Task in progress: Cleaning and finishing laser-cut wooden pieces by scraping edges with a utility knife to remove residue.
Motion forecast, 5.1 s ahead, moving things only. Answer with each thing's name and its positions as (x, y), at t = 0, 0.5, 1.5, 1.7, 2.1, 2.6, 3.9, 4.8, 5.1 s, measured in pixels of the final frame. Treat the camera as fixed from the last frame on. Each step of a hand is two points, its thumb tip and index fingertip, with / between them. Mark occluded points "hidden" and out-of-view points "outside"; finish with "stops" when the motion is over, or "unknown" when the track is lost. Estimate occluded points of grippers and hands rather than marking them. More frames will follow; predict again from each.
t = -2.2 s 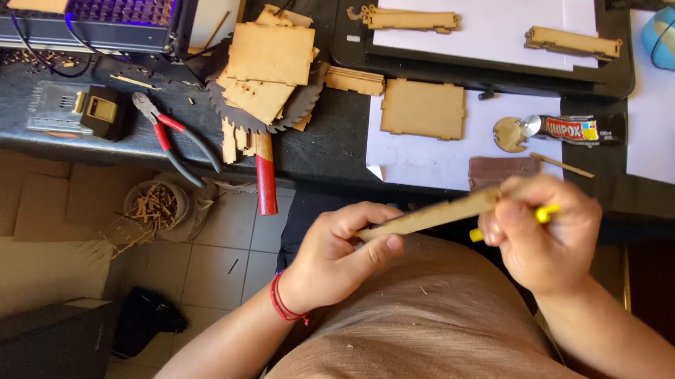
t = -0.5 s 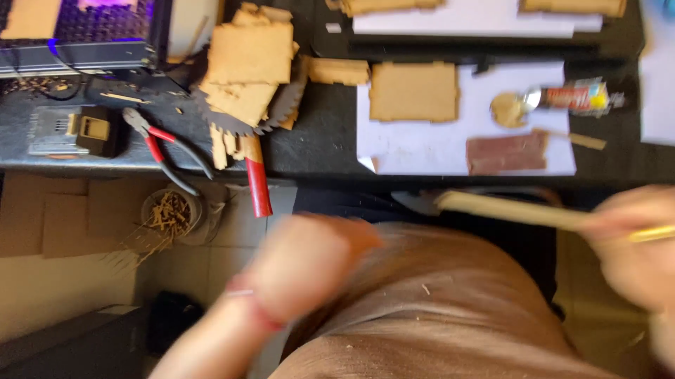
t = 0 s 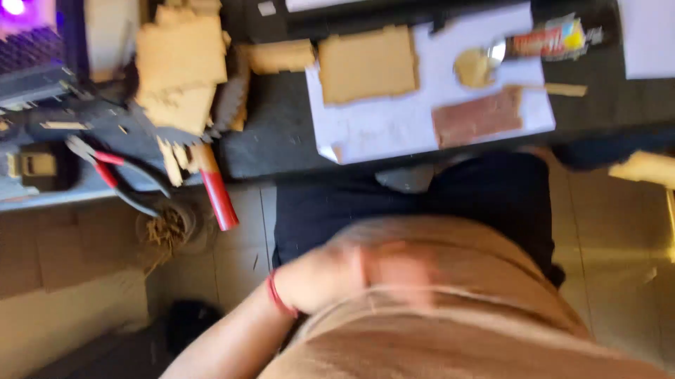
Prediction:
yellow utility knife: (660, 221) (663, 245) (614, 169) (608, 182) (632, 182) (658, 166) (623, 190) outside outside
narrow notched wooden strip: (561, 201) (605, 221) (490, 156) (469, 156) (523, 132) outside outside outside outside
left hand: (379, 288)/(414, 283) (387, 202)/(380, 184) (434, 170)/(434, 126) (389, 152)/(412, 136) (478, 155)/(484, 96) outside outside outside outside

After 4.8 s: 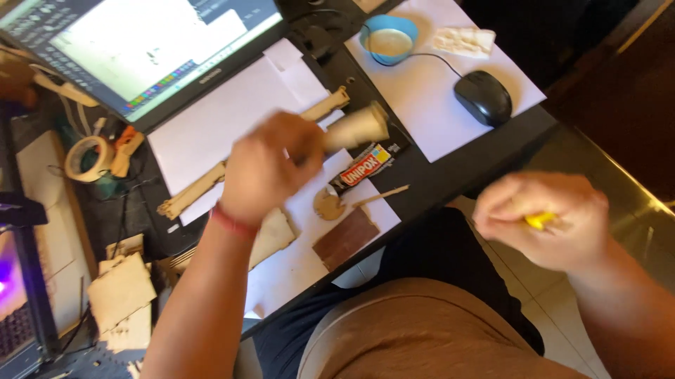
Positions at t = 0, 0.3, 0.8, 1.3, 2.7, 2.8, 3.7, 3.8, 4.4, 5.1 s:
yellow utility knife: (541, 221) (502, 263) (464, 270) (436, 275) (308, 329) (301, 338) (301, 351) (299, 358) outside outside
narrow notched wooden strip: (344, 133) (313, 109) (301, 123) stops
plain tabbed wooden panel: (120, 292) (120, 292) (120, 292) (120, 292) (247, 373) (242, 362) (245, 371) (235, 371) outside outside
left hand: (307, 155)/(312, 156) (293, 125)/(298, 121) (322, 196)/(328, 163) (113, 326)/(105, 278) outside outside outside/(165, 377) outside/(167, 370) outside outside
right hand: (480, 221)/(488, 230) (472, 272)/(476, 276) (481, 270)/(476, 275) (416, 289)/(410, 281) (284, 339)/(300, 345) (272, 345)/(301, 354) (271, 357)/(294, 364) (271, 370)/(295, 376) outside outside

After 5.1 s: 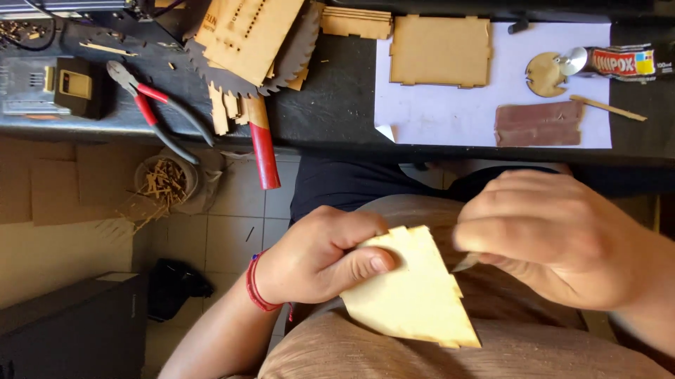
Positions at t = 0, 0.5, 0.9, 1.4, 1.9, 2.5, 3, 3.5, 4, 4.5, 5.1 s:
yellow utility knife: (470, 261) (467, 248) (493, 278) (485, 273) (510, 271) (526, 263) (642, 271) (510, 274) (564, 212) (608, 199) (617, 218)
plain tabbed wooden panel: (409, 290) (420, 312) (425, 321) (432, 317) (437, 328) (439, 319) (475, 242) (430, 224) (482, 185) (433, 52) (450, 50)
left hand: (386, 261)/(371, 264) (403, 284)/(398, 276) (408, 297)/(401, 281) (415, 303)/(396, 282) (433, 319)/(401, 290) (444, 310)/(425, 279) (403, 244)/(399, 240) (411, 195)/(387, 141) (409, 176)/(404, 201) (384, 82)/(391, 92) (387, 64)/(370, 91)
right hand: (480, 258)/(460, 240) (467, 244)/(441, 232) (485, 260)/(475, 242) (486, 265)/(466, 241) (500, 270)/(482, 249) (515, 311)/(487, 259) (574, 253)/(565, 259) (476, 269)/(501, 281) (553, 175)/(536, 190) (576, 185)/(558, 186) (588, 204)/(569, 204)

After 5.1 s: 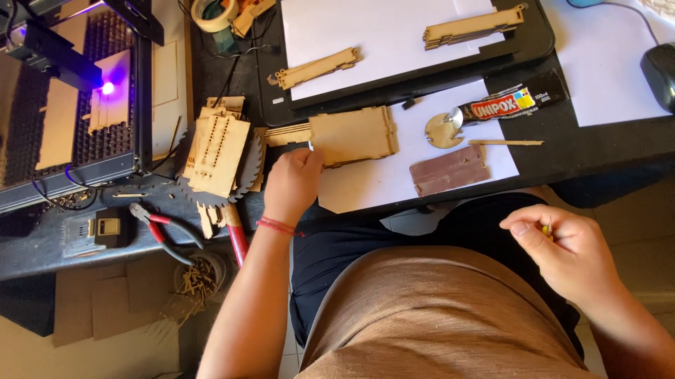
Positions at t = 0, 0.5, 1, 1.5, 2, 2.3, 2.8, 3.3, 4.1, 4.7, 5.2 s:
yellow utility knife: (546, 231) (544, 235) (543, 253) (522, 264) (499, 244) (428, 212) (412, 232) (427, 215) (387, 212) (382, 212) (379, 209)
wooden panel with rows of holes: (219, 154) (219, 154) (219, 154) (219, 154) (295, 179) (368, 230) (361, 200) (349, 175) (326, 177) stops
left hand: (315, 154)/(306, 178) (320, 154)/(306, 177) (353, 165)/(326, 171) (243, 163)/(195, 138) (297, 216)/(265, 147) (342, 251)/(339, 199) (317, 206)/(334, 195) (312, 200)/(272, 164) (309, 185)/(312, 182) stops
right hand: (517, 224)/(504, 227) (515, 229)/(502, 231) (517, 232)/(502, 234) (500, 244)/(485, 243) (462, 224)/(449, 205) (392, 206)/(385, 202) (387, 217)/(379, 205) (398, 193)/(403, 190) (412, 226)/(381, 201) (412, 228)/(376, 204) (413, 227)/(375, 202)

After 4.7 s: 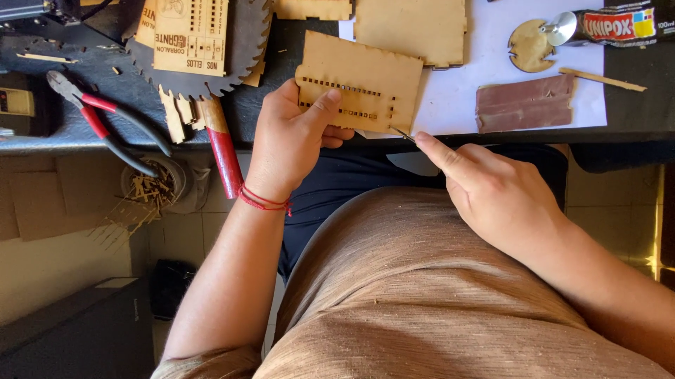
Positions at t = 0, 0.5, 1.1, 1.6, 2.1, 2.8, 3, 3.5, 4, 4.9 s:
yellow utility knife: (424, 147) (422, 143) (419, 135) (420, 143) (416, 139) (408, 137) (408, 137) (403, 137) (399, 134) (390, 132)
left hand: (337, 93)/(334, 91) (336, 92)/(334, 91) (337, 92)/(331, 97) (337, 90)/(330, 100) (336, 90)/(330, 101) (335, 92)/(334, 96) (334, 92)/(333, 98) (335, 92)/(333, 97) (334, 92)/(332, 100) (334, 90)/(325, 110)
right hand: (457, 173)/(421, 136) (460, 174)/(421, 132) (457, 165)/(419, 125) (461, 172)/(419, 132) (452, 166)/(411, 125) (446, 164)/(405, 121) (444, 163)/(404, 123) (440, 163)/(400, 123) (440, 161)/(396, 121) (430, 158)/(385, 118)

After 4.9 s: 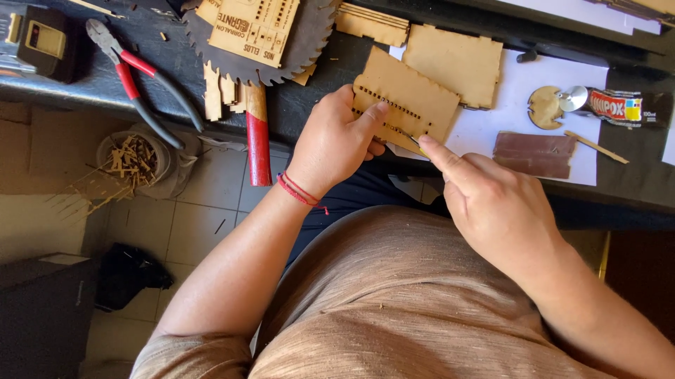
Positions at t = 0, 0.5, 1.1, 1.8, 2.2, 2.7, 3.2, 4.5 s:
yellow utility knife: (426, 151) (423, 148) (421, 150) (425, 151) (427, 154) (435, 186) (431, 169) (504, 139)
left hand: (386, 102)/(371, 118) (386, 104)/(374, 118) (385, 104)/(374, 116) (355, 94)/(366, 109) (377, 99)/(352, 120) (375, 101)/(345, 120) (374, 101)/(346, 120) (370, 99)/(351, 118)
right hand: (457, 181)/(425, 137) (455, 180)/(423, 136) (450, 178)/(418, 134) (456, 178)/(424, 135) (453, 178)/(422, 136) (439, 186)/(421, 144) (449, 183)/(420, 145) (504, 157)/(496, 108)

